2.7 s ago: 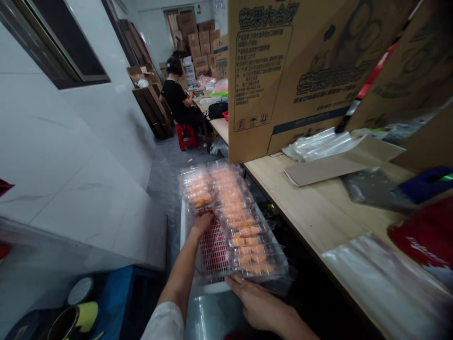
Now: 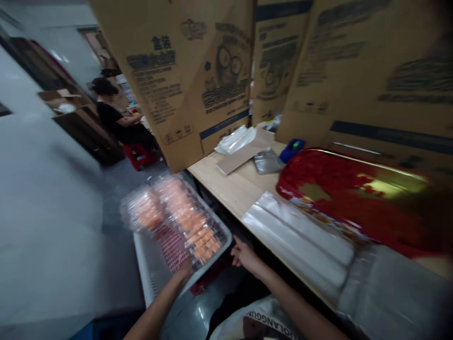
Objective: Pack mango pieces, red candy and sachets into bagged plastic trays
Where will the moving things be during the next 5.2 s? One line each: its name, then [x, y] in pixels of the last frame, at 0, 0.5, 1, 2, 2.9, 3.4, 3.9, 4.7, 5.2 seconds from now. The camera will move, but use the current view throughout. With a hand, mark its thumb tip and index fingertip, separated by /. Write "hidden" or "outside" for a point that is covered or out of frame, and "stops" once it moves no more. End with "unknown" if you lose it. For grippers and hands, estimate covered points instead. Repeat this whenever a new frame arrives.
right hand: [232, 249]/[229, 235] outside outside unknown

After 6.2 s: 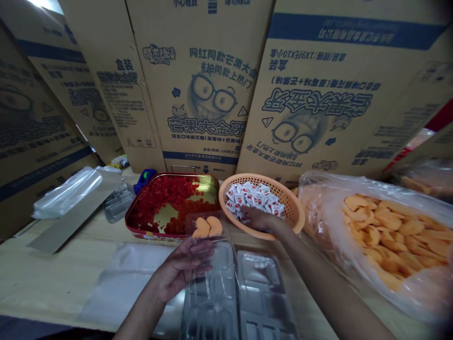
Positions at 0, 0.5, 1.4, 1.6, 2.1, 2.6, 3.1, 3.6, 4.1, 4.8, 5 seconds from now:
clear compartment tray: [207, 253] [195, 249] [184, 248] [174, 245] [146, 246] [140, 243] [141, 240] [140, 239] [138, 240] [129, 242] [124, 244]
orange mango piece: [201, 228] [187, 226] [174, 227] [165, 225] [127, 227] [121, 229] [121, 227] [120, 227] [121, 225] [110, 228] [103, 232]
orange mango piece: [214, 226] [200, 224] [186, 222] [176, 219] [141, 220] [134, 221] [133, 218] [132, 219] [131, 219] [121, 221] [116, 223]
white and red sachet: hidden hidden [176, 248] [168, 246] [130, 248] [126, 245] [127, 241] [126, 241] [126, 240] [115, 245] [109, 248]
white and red sachet: hidden hidden [200, 229] [185, 237] [153, 233] [146, 231] [146, 226] [145, 226] [145, 226] [135, 230] [130, 231]
bunch of orange-red candies: hidden hidden hidden hidden hidden hidden [183, 216] [155, 225] [127, 258] [136, 250] [131, 252]
left hand: [200, 264]/[202, 238] [187, 260]/[187, 238] [173, 269]/[177, 235] [164, 267]/[168, 233] [128, 267]/[131, 236] [124, 262]/[128, 236] [127, 256]/[128, 233] [126, 257]/[128, 232] [126, 255]/[129, 232] [114, 260]/[116, 235] [108, 262]/[110, 237]
right hand: [246, 224]/[241, 209] [248, 212]/[251, 212] [194, 221]/[192, 220] [184, 230]/[180, 226] unknown

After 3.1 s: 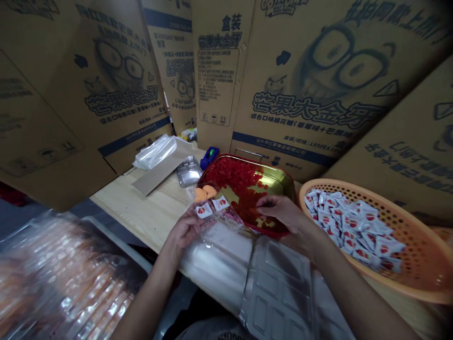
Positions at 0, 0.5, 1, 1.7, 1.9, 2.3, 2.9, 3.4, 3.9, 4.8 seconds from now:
clear compartment tray: [215, 214] [214, 213] [213, 213] [205, 212] [201, 212] [201, 211] [220, 224] [222, 229] [223, 229] [226, 232]
orange mango piece: [200, 195] [199, 196] [200, 194] [192, 194] [186, 195] [186, 195] [205, 204] [207, 208] [209, 208] [212, 208]
orange mango piece: [210, 192] [209, 192] [209, 192] [201, 191] [196, 191] [196, 191] [217, 200] [219, 205] [221, 205] [240, 209]
white and red sachet: [204, 211] [203, 210] [204, 209] [195, 210] [190, 211] [191, 211] [208, 222] [210, 226] [211, 226] [216, 229]
white and red sachet: [221, 203] [220, 203] [220, 202] [211, 203] [206, 202] [208, 203] [228, 216] [230, 221] [232, 220] [235, 226]
bunch of orange-red candies: [259, 207] [234, 206] [209, 228] [211, 222] [207, 221] [208, 222] [226, 238] [228, 245] [229, 244] [231, 250]
red candy: hidden hidden hidden hidden hidden [216, 195] [229, 247] [230, 253] [232, 253] [232, 260]
clear plastic tray lid: [280, 291] [280, 291] [280, 291] [280, 291] [280, 291] [280, 291] [280, 291] [278, 300] [279, 302] [227, 232]
left hand: [203, 223]/[204, 203] [203, 224]/[204, 202] [204, 223]/[205, 202] [194, 223]/[195, 202] [190, 223]/[190, 201] [190, 224]/[191, 203] [206, 237]/[209, 213] [207, 242]/[209, 217] [209, 241]/[211, 217] [214, 228]/[216, 218]
right hand: [256, 211]/[257, 207] [232, 209]/[236, 207] [210, 223]/[211, 221] [233, 191]/[230, 193] [228, 190]/[224, 191] [218, 199]/[214, 198] [283, 246]/[280, 241] [281, 246]/[281, 242] [287, 245]/[284, 241] [211, 191]/[216, 190]

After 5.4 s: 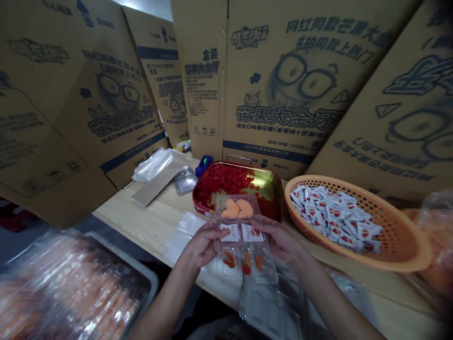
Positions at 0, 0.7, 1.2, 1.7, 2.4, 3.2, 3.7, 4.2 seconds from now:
clear compartment tray: [242, 238] [281, 244] [284, 241] [270, 252] [303, 169] [304, 182] [321, 177] [327, 174]
orange mango piece: [231, 210] [272, 208] [282, 204] [261, 210] [324, 146] [326, 162] [346, 155] [354, 153]
orange mango piece: [244, 209] [290, 212] [299, 210] [279, 215] [342, 159] [343, 175] [366, 172] [375, 170]
white and red sachet: [230, 232] [268, 229] [272, 227] [256, 241] [292, 155] [295, 169] [301, 166] [303, 165]
white and red sachet: [252, 232] [295, 240] [299, 242] [284, 249] [313, 178] [314, 193] [323, 194] [325, 194]
bunch of orange-red candies: [245, 260] [281, 266] [282, 267] [272, 283] [276, 183] [277, 195] [280, 196] [280, 197]
red candy: [246, 269] [281, 272] [280, 276] [271, 292] [270, 188] [272, 199] stops
clear plastic tray lid: [242, 236] [282, 243] [286, 240] [271, 251] [312, 170] [313, 184] [334, 179] [343, 176]
clear plastic bag: [202, 253] [211, 255] [236, 231] [240, 251] [250, 251] [251, 257] [252, 257] [250, 254]
left hand: [229, 231]/[232, 215] [223, 250]/[224, 248] [221, 223]/[219, 223] [230, 222]/[232, 222] [248, 243]/[233, 241] [243, 246]/[229, 242] stops
right hand: [252, 224]/[248, 219] [297, 229]/[290, 224] [302, 231]/[298, 224] [284, 237]/[282, 230] [328, 171]/[332, 168] [328, 187]/[333, 181] [342, 190]/[350, 183] [347, 190]/[356, 185]

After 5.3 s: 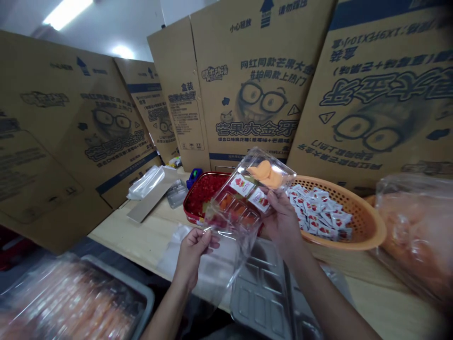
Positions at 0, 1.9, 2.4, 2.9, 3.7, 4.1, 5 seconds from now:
clear compartment tray: [250, 194] [93, 299] [139, 236] [146, 236] [182, 237] stops
orange mango piece: [260, 171] hidden [139, 217] [154, 220] [171, 221] stops
orange mango piece: [273, 179] hidden [150, 216] [159, 221] [175, 221] stops
white and red sachet: [241, 185] hidden [133, 236] [141, 232] [164, 233] stops
white and red sachet: [260, 200] hidden [153, 234] [152, 235] [171, 234] stops
bunch of orange-red candies: [236, 211] hidden [136, 256] [138, 251] [165, 250] stops
red candy: [234, 215] hidden hidden hidden [160, 253] stops
clear plastic tray lid: [250, 194] [95, 295] [139, 236] [146, 236] [181, 236] stops
clear plastic bag: [226, 255] hidden [136, 239] [145, 238] [186, 240] stops
clear compartment tray: [312, 305] [312, 305] [312, 305] [312, 305] [338, 321] [354, 324] [352, 323]
left hand: [211, 230]/[209, 238] [159, 247]/[165, 237] [138, 194]/[141, 195] [165, 201]/[161, 206] [295, 290]/[307, 281] [307, 266]/[298, 256] [316, 272]/[308, 270]

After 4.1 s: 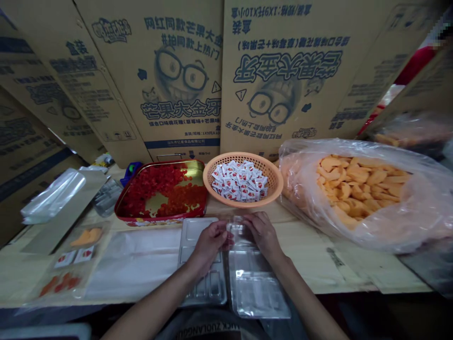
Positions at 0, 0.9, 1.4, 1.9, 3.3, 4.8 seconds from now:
clear compartment tray: [255, 266] [253, 266] [251, 261] [255, 262] [257, 245] [243, 246]
left hand: [232, 231]/[229, 224] [238, 233]/[235, 234] [238, 232]/[230, 239] [243, 239]/[241, 230] [258, 243]/[252, 214] [238, 242]/[230, 214]
right hand: [247, 221]/[241, 218] [250, 221]/[246, 217] [255, 219]/[252, 216] [267, 214]/[262, 212] unknown

